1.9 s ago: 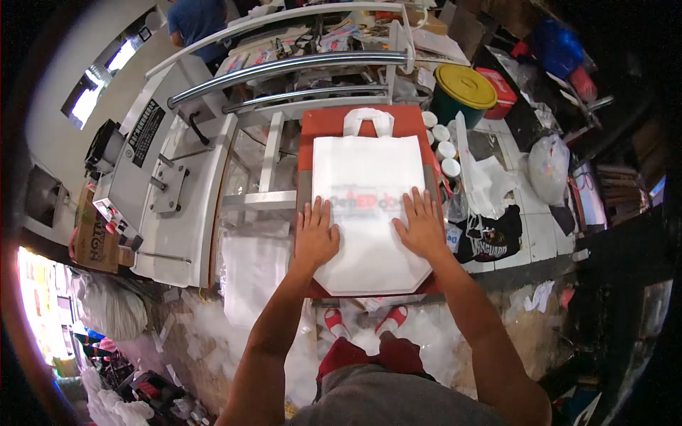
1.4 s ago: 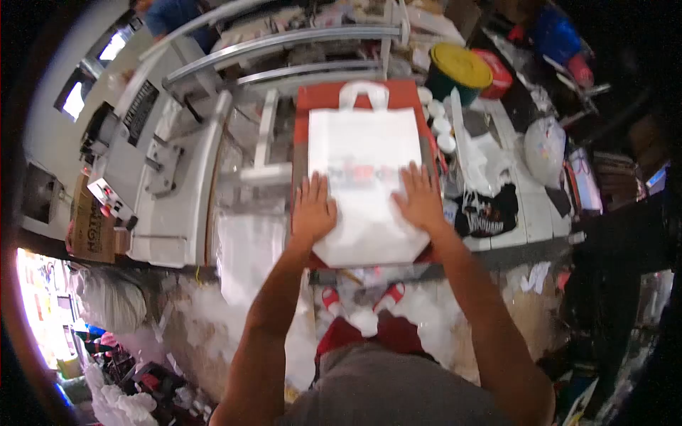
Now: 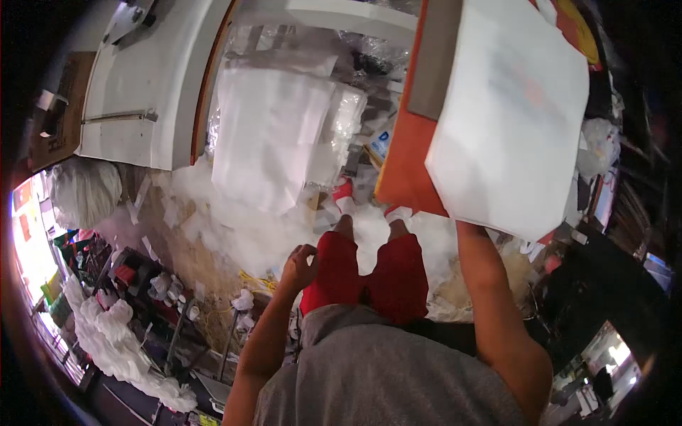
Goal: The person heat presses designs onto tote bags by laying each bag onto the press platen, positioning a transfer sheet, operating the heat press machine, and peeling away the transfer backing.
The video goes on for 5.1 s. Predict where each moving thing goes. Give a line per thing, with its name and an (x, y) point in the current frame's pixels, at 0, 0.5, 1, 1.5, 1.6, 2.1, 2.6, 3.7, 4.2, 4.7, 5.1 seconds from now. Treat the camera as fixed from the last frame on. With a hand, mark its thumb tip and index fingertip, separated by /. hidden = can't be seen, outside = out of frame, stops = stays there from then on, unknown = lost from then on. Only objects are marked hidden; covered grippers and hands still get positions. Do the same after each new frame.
logo transfer sheet: hidden (502, 293) (551, 110) (557, 116) (571, 125) (569, 119) (572, 124) (572, 124) (572, 124) hidden hidden
sliding white heat press head: (139, 64) (139, 64) (139, 64) (139, 64) (139, 64) (139, 64) (139, 64) outside outside (590, 81) (590, 72)
left hand: (317, 255)/(316, 250) (442, 255)/(432, 256) (496, 83)/(494, 91) (469, 88)/(455, 81) (501, 106)/(496, 77) (494, 120)/(500, 79) (497, 125)/(505, 83) (68, 93)/(64, 96) (185, 285)/(185, 268) (226, 281)/(225, 280) (192, 231)/(191, 232)
right hand: (438, 176)/(442, 165) (520, 281)/(521, 259) (589, 246)/(595, 232) (558, 174)/(574, 149) (559, 176)/(575, 150) (559, 173)/(576, 150) (565, 177)/(585, 153) (548, 276)/(555, 266) (438, 380)/(552, 353) (589, 230)/(604, 225) (599, 212)/(605, 233)

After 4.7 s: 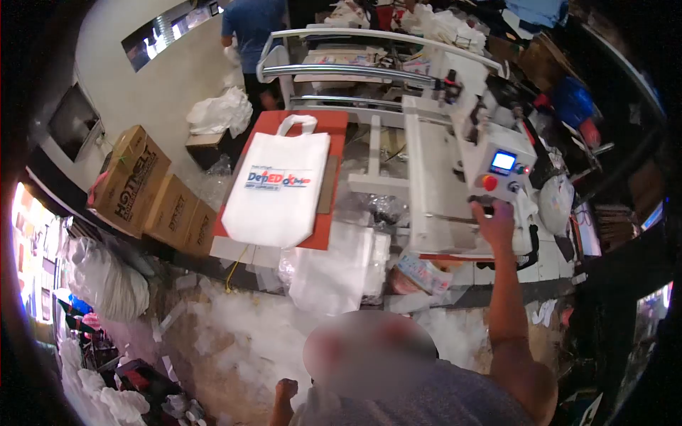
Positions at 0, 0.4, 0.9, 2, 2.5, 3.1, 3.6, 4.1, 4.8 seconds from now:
white tote bag: (277, 186) (277, 186) (277, 186) (277, 186) (272, 185) (258, 241) outside hidden outside
logo transfer sheet: (277, 179) (277, 179) (277, 179) (211, 162) (176, 204) hidden hidden hidden hidden
sliding white heat press head: (474, 174) (476, 171) (474, 165) (465, 163) stops
left hand: (292, 377)/(290, 378) (261, 336)/(259, 337) (284, 284)/(281, 285) (185, 159)/(186, 163) (232, 205)/(224, 200) (237, 273)/(236, 267) outside unknown
right hand: (475, 203)/(488, 203) (488, 203)/(501, 208) (485, 203)/(497, 205) (306, 214)/(329, 200) (345, 239)/(352, 249) (342, 258)/(336, 268) (314, 383)/(295, 380) unknown

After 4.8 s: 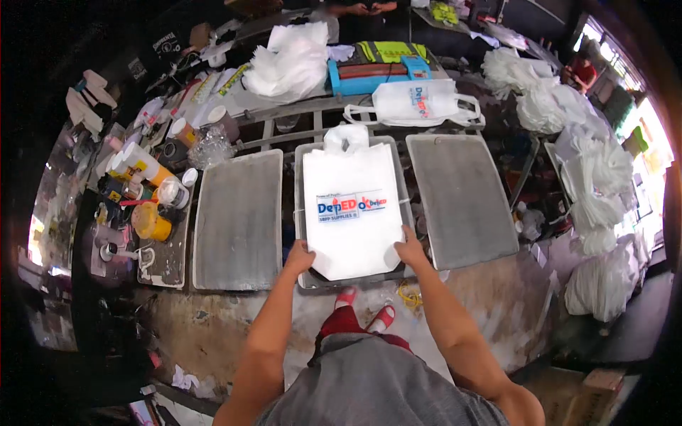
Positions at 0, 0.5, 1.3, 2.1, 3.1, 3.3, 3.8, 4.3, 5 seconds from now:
white tote bag: (353, 211) (345, 191) (379, 221) hidden hidden hidden hidden hidden hidden
left hand: (312, 249)/(303, 239) (312, 242)/(306, 235) (439, 239)/(440, 236) (476, 367)/(475, 365) outside outside outside outside unknown
right hand: (397, 237)/(404, 224) (399, 235)/(406, 228) outside outside outside outside outside outside outside

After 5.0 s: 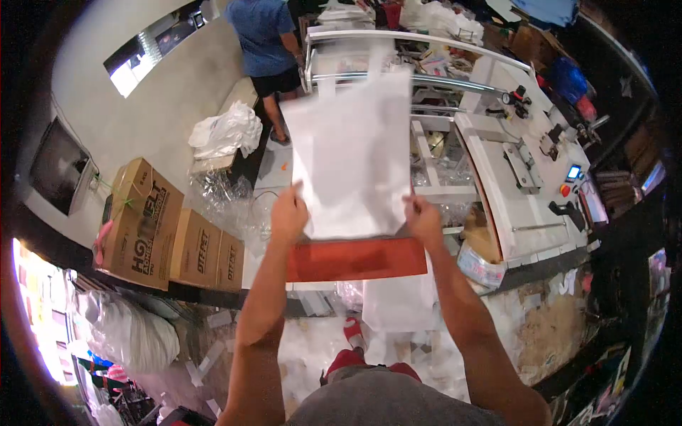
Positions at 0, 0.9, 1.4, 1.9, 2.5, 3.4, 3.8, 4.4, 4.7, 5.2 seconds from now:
white tote bag: (352, 160) (352, 211) stops
logo transfer sheet: (481, 266) (481, 266) (481, 266) (480, 265) (479, 264) (435, 300) (351, 209) stops
left hand: (297, 196)/(300, 181) (302, 245)/(299, 233) (280, 257)/(278, 250) (325, 380)/(322, 379) (347, 365)/(343, 361) (409, 276)/(409, 259) (316, 210)/(316, 211) (314, 205)/(309, 199) (318, 222)/(314, 207) unknown
right hand: (408, 202)/(406, 197) (403, 246)/(408, 238) (438, 257)/(439, 257) (490, 291)/(497, 281) (461, 268)/(468, 253) (425, 283)/(422, 277) (404, 216)/(408, 202) (378, 221)/(384, 204) stops

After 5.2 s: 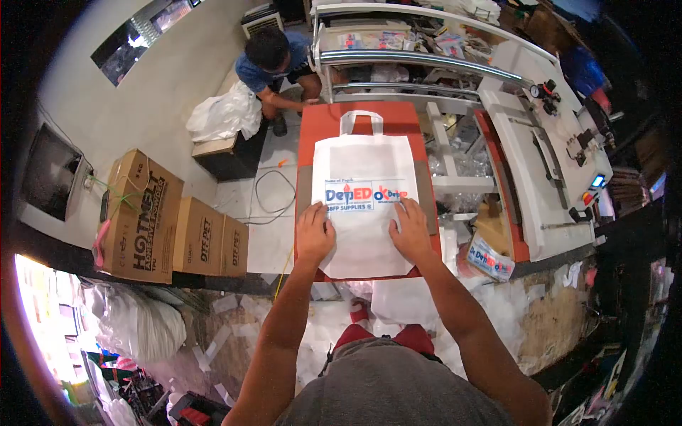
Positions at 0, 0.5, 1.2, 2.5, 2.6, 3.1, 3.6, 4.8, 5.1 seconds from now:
logo transfer sheet: hidden hidden hidden (539, 189) (539, 189) (539, 189) (539, 189) (520, 189) (480, 169)
sliding white heat press head: (549, 162) (549, 162) (552, 160) (372, 176) (364, 175) (360, 162) stops
right hand: (394, 221)/(400, 202) (481, 229)/(487, 217) (568, 209)/(579, 204) (427, 252)/(424, 227) (425, 258)/(421, 229) (512, 306)/(512, 301) (575, 245)/(574, 242) (566, 216)/(570, 205) (565, 215)/(569, 205)

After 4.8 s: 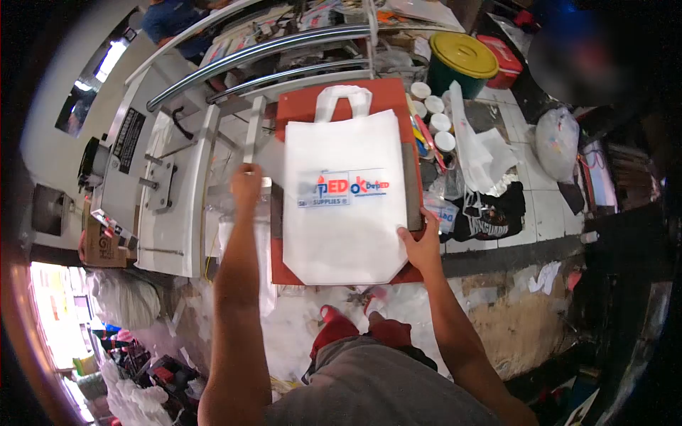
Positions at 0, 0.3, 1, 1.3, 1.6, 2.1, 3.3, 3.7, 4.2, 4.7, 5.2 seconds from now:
white tote bag: (344, 197) (344, 197) (339, 202) (328, 276) (309, 391) outside outside outside outside hidden hidden
logo transfer sheet: (304, 190) (197, 188) hidden hidden hidden hidden hidden hidden hidden hidden hidden
left hand: (256, 163)/(254, 166) (230, 206)/(230, 210) (300, 246)/(295, 240) (288, 337)/(287, 320) outside/(301, 415) outside outside outside unknown
right hand: (401, 229)/(424, 208) (400, 228)/(423, 207) (449, 303)/(442, 294) (406, 305)/(397, 292) (348, 390)/(334, 368) outside outside outside (268, 421)/(269, 416) (367, 373)/(371, 375) (318, 336)/(323, 336)

